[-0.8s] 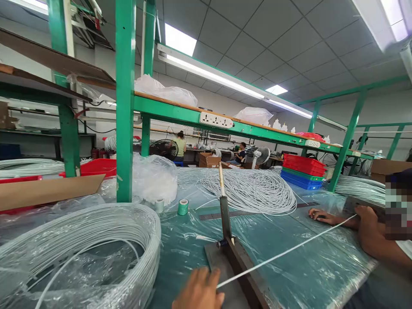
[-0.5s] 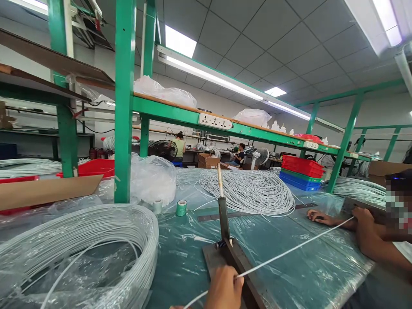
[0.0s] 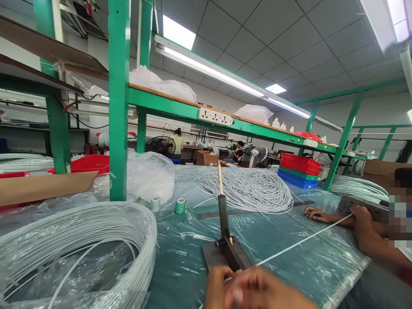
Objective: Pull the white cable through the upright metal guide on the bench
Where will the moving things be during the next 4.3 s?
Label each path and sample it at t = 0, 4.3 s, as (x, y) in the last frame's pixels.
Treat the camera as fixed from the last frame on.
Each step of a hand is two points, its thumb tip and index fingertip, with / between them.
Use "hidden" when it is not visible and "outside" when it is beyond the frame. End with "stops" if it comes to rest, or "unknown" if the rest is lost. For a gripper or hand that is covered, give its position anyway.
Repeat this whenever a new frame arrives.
white cable: (264, 261) (255, 252)
right hand: (236, 288)/(228, 303) (351, 219)/(357, 231)

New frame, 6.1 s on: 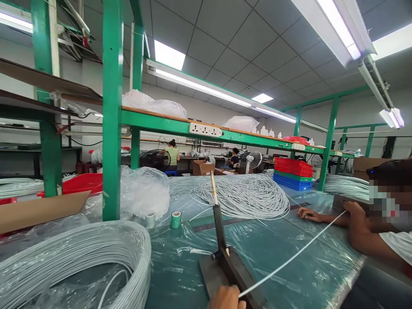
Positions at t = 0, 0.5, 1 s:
white cable: hidden (256, 267) (250, 274)

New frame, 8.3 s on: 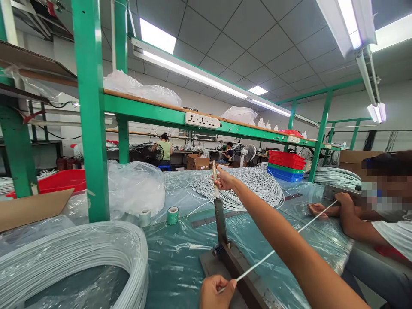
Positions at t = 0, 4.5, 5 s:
white cable: (255, 266) (255, 257) (249, 246)
right hand: (218, 165)/(213, 177) (338, 213)/(343, 219) (247, 234)/(243, 241)

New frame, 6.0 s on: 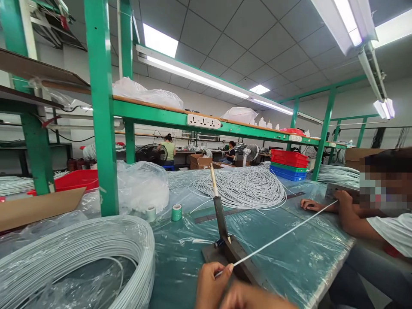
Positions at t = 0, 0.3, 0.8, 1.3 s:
metal cutter lever with wooden handle: (218, 205) (218, 205) (218, 203) (248, 216)
right hand: (215, 300)/outside (225, 176)/(221, 179) (216, 168)/(211, 179) (263, 189)/(256, 202)

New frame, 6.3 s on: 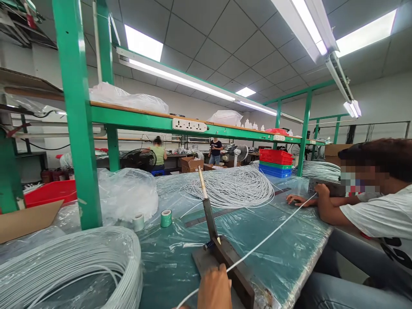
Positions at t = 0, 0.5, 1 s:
white cable: (251, 251) (263, 238) (241, 255)
left hand: (224, 276)/(227, 268) (227, 267)/(223, 287) (224, 265)/(219, 284)

